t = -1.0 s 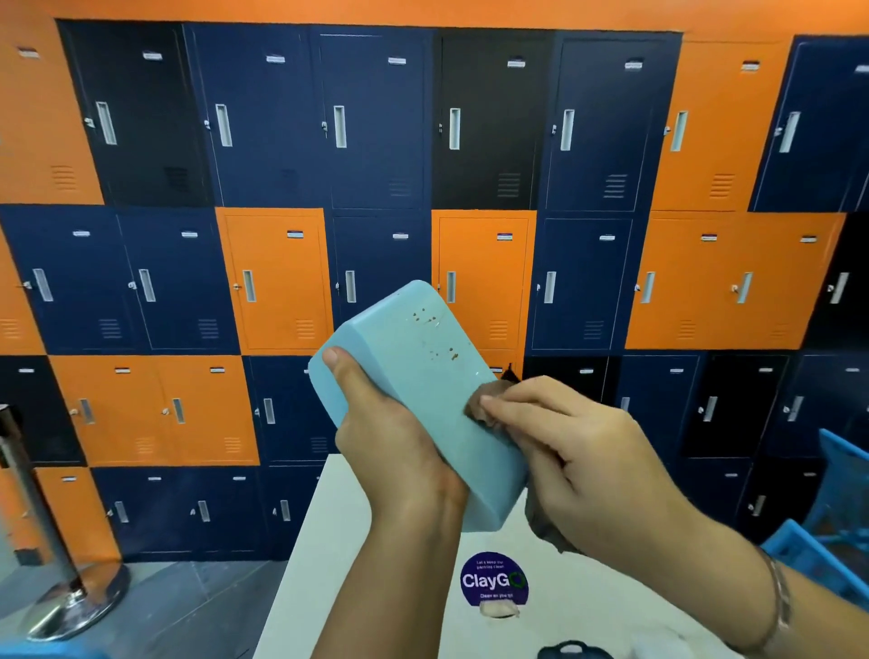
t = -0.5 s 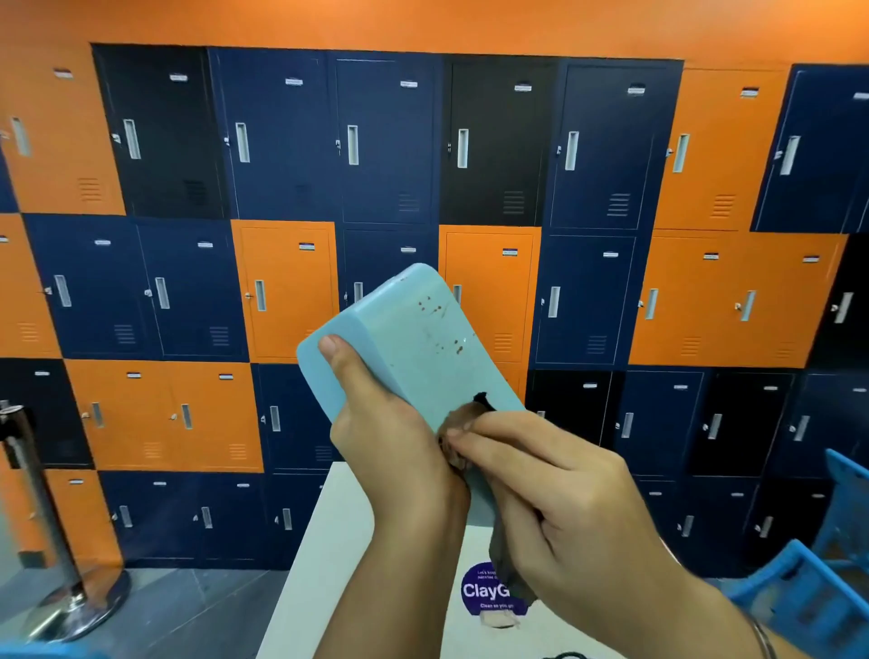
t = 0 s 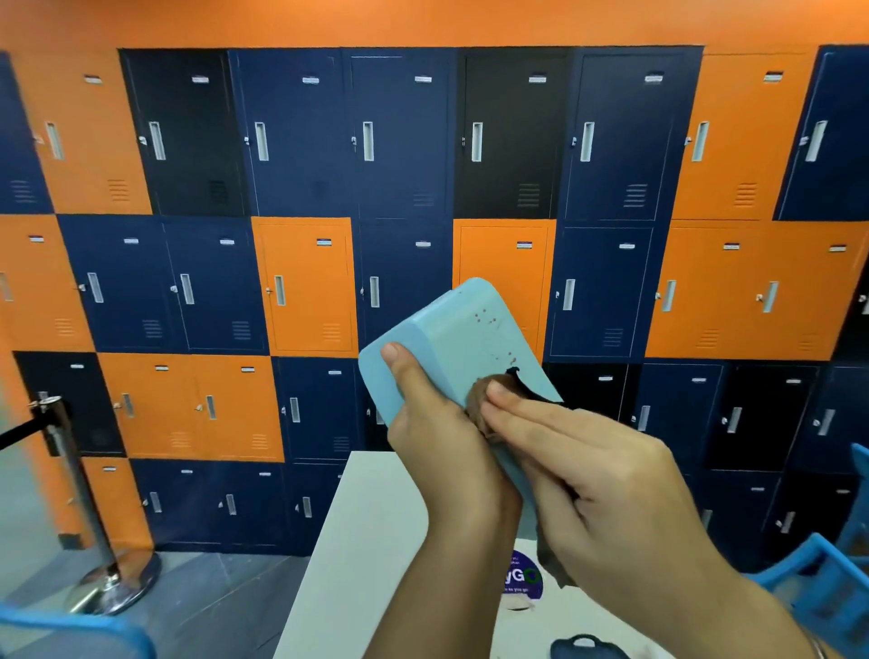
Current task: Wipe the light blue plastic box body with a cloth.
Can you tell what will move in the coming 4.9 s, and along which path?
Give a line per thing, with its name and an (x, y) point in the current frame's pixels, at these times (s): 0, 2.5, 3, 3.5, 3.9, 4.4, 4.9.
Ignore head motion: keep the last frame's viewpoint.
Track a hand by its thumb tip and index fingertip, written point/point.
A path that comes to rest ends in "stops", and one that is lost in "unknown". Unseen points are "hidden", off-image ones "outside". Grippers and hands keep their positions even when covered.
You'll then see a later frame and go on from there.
light blue plastic tissue box: (462, 378) hidden hidden (482, 438) (502, 455) (511, 449) (501, 461)
gray-brown cloth: (516, 455) hidden hidden (513, 480) (557, 445) (599, 438) (565, 477)

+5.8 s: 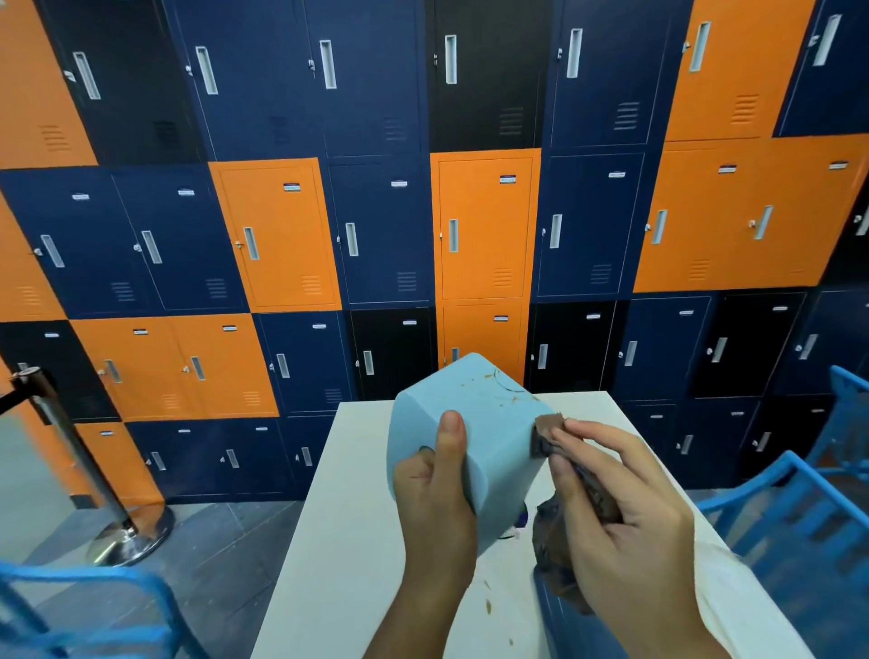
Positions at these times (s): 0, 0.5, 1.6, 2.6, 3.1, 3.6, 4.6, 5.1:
light blue plastic tissue box: (468, 442) (448, 445) (420, 418) (396, 410) (395, 405) (403, 417) (472, 436) (473, 435)
gray-brown cloth: (568, 516) (543, 510) (519, 477) (510, 458) (510, 453) (526, 452) (581, 452) (575, 476)
left hand: (460, 421)/(487, 468) (476, 455)/(476, 527) (456, 417)/(445, 493) (424, 389)/(428, 469) (427, 382)/(421, 458) (440, 382)/(423, 463) (437, 395)/(467, 430) (454, 414)/(479, 462)
right hand: (567, 459)/(561, 432) (536, 454)/(515, 429) (513, 422)/(490, 404) (497, 405)/(472, 384) (496, 390)/(467, 374) (511, 403)/(480, 387) (568, 400)/(535, 387) (556, 447)/(519, 420)

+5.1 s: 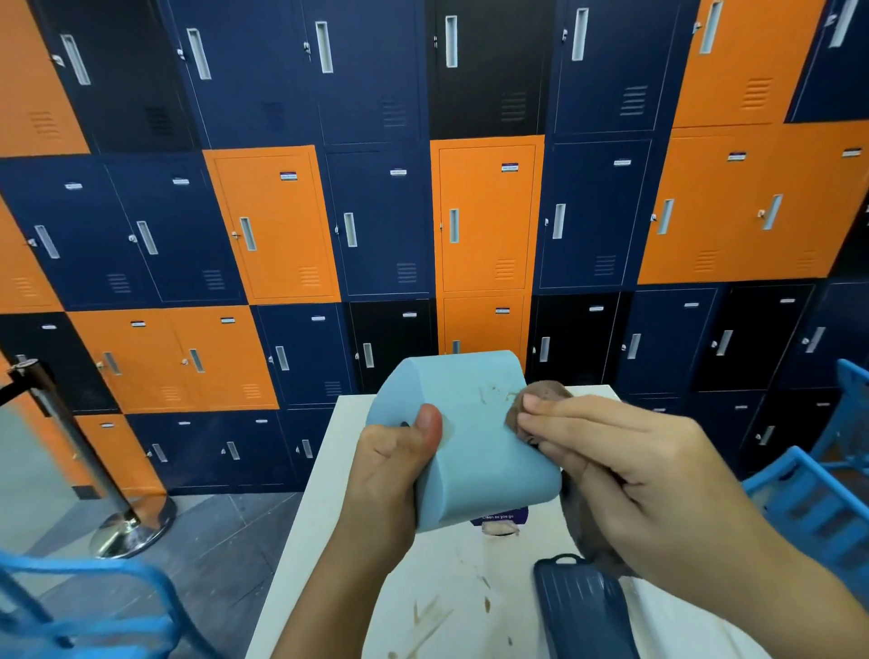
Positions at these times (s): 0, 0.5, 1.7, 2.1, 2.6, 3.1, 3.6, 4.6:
light blue plastic tissue box: (468, 438) (458, 447) (455, 475) (443, 465) (413, 445) (385, 408) (396, 396) (430, 448)
gray-brown cloth: (577, 482) (612, 514) (543, 485) (522, 458) (496, 462) (450, 479) (480, 437) (527, 501)
left hand: (447, 416)/(475, 464) (463, 423)/(452, 491) (419, 468)/(456, 499) (413, 449)/(425, 515) (420, 426)/(382, 497) (364, 384)/(409, 452) (355, 364)/(405, 437) (378, 437)/(432, 484)
right hand: (557, 451)/(518, 422) (579, 437)/(554, 446) (522, 463)/(491, 455) (495, 451)/(455, 438) (464, 398)/(434, 377) (464, 443)/(426, 412) (475, 396)/(442, 379) (529, 442)/(502, 420)

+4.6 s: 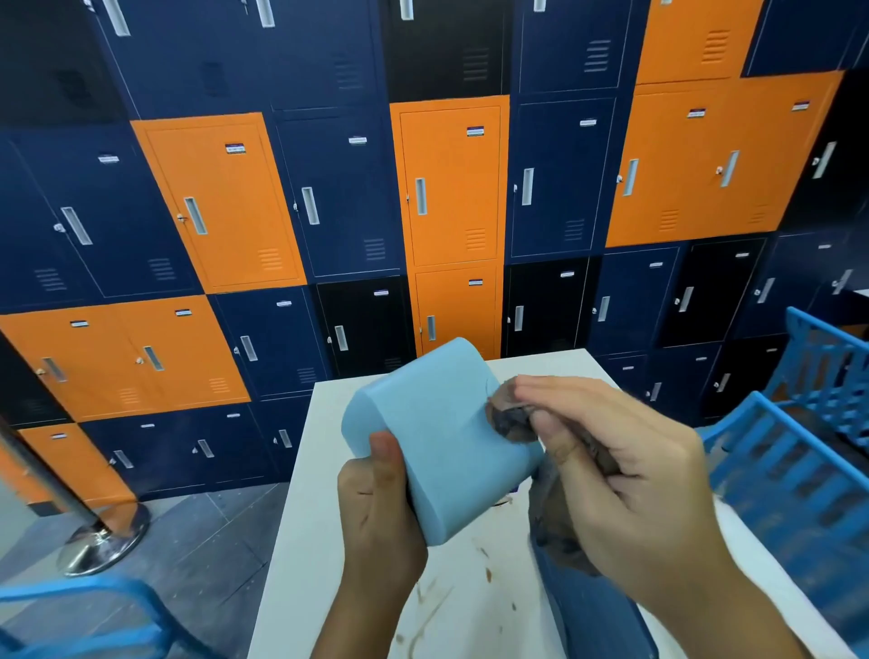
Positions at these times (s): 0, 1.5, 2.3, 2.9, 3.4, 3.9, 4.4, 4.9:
light blue plastic tissue box: (441, 438) (489, 468) (475, 478) (454, 482) (421, 487) (361, 522) (380, 534) (366, 518)
gray-brown cloth: (550, 482) (659, 488) (621, 512) (565, 579) (499, 627) (490, 651) (478, 495) (451, 598)
left hand: (386, 433)/(444, 474) (594, 496)/(520, 570) (503, 463)/(451, 544) (435, 514)/(433, 519) (344, 458)/(367, 447) (316, 478)/(319, 527) (357, 486)/(357, 523) (330, 471)/(339, 509)
right hand: (545, 420)/(515, 399) (631, 434)/(613, 422) (595, 437)/(566, 452) (538, 549)/(518, 489) (481, 581)/(469, 580) (495, 595)/(479, 566) (455, 433)/(438, 429) (418, 534)/(397, 539)

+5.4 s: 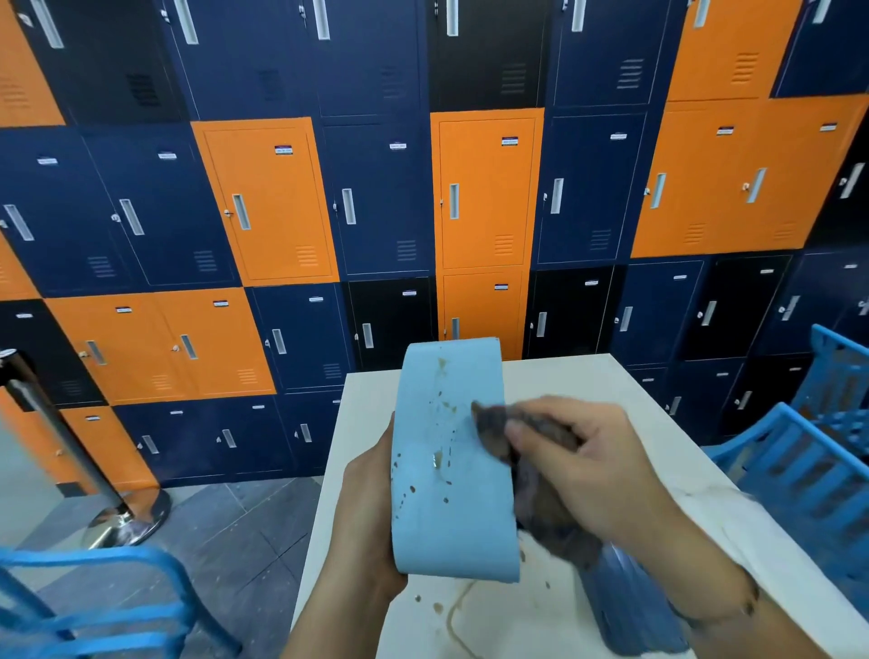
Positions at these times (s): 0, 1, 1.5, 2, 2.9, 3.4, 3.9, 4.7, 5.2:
light blue plastic tissue box: (454, 459) (461, 453) (420, 448) (457, 453) (480, 434) (492, 391) (510, 406) (460, 364) (467, 346)
gray-brown cloth: (536, 482) (531, 436) (514, 531) (515, 390) (523, 498) (658, 398) (564, 406) (528, 426) (503, 428)
left hand: (428, 422)/(423, 460) (419, 408)/(427, 456) (376, 412)/(382, 443) (427, 408)/(419, 443) (455, 376)/(449, 418) (449, 332)/(456, 387) (474, 349)/(477, 387) (415, 343)/(432, 373) (427, 338)/(435, 363)
right hand: (506, 430)/(493, 424) (502, 383)/(485, 382) (481, 481)/(456, 480) (512, 373)/(485, 363) (563, 451)/(507, 465) (622, 332)/(603, 347) (571, 435)/(542, 420) (515, 425)/(497, 410) (532, 414)/(508, 393)

